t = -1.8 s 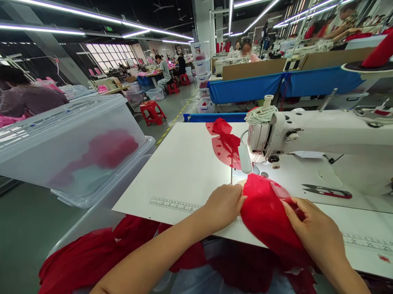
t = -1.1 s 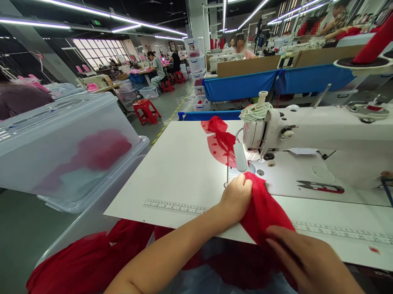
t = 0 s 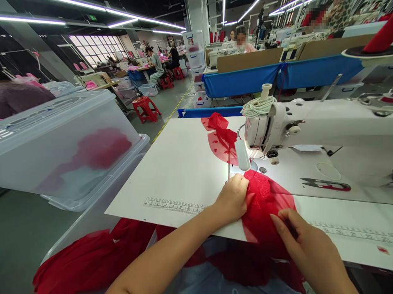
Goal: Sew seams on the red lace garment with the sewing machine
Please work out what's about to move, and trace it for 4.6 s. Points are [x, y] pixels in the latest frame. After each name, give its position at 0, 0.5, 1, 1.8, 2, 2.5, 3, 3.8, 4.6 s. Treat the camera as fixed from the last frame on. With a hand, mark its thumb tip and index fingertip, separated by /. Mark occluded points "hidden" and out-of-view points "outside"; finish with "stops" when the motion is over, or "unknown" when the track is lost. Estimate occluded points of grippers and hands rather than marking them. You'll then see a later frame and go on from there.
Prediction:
red lace garment: [266, 212] [271, 224] [274, 225] [260, 213] [260, 211] stops
left hand: [250, 193]/[247, 195] [252, 204]/[250, 198] [254, 200]/[246, 198] [249, 183]/[247, 183] [245, 184]/[246, 183] [260, 192]/[247, 180] [260, 192]/[246, 179] [260, 193]/[245, 177] [257, 195]/[248, 173]
right hand: [271, 216]/[276, 229] [277, 202]/[267, 197] [263, 182]/[251, 182] [265, 185]/[255, 188] [265, 183]/[258, 187] [266, 182]/[257, 184] [266, 179]/[256, 182] [264, 179]/[256, 182] [259, 176]/[254, 179]

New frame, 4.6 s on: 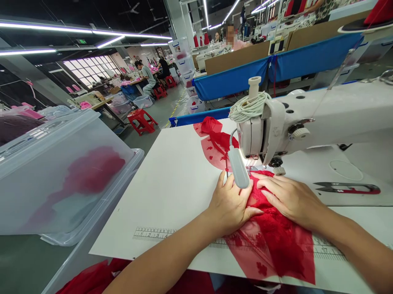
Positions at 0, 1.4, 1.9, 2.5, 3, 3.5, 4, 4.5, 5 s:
red lace garment: [273, 233] [278, 233] [277, 224] [276, 224] [277, 224] [276, 221] [275, 219] [274, 218] [273, 217]
left hand: [265, 213]/[251, 183] [275, 239]/[255, 191] [268, 224]/[253, 183] [261, 204]/[247, 198] [267, 226]/[254, 187] [271, 228]/[255, 187] [268, 224]/[254, 183] [269, 224]/[254, 185] [267, 213]/[252, 191]
right hand: [265, 189]/[259, 191] [277, 197]/[265, 199] [276, 188]/[263, 192] [275, 195]/[261, 198] [280, 195]/[262, 197] [279, 193]/[263, 195] [280, 191]/[259, 188] [278, 191]/[255, 186] [276, 196]/[266, 204]

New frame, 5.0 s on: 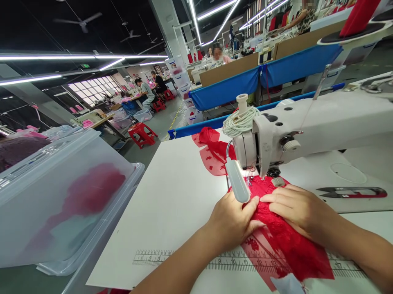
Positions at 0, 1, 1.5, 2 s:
red lace garment: [279, 231] [281, 233] [283, 232] [281, 209]
left hand: [273, 227]/[255, 202] [273, 238]/[255, 200] [245, 225]/[248, 222] [245, 202]/[243, 202]
right hand: [280, 206]/[271, 216] [283, 205]/[271, 214] [321, 252]/[270, 227] [277, 193]/[279, 201]

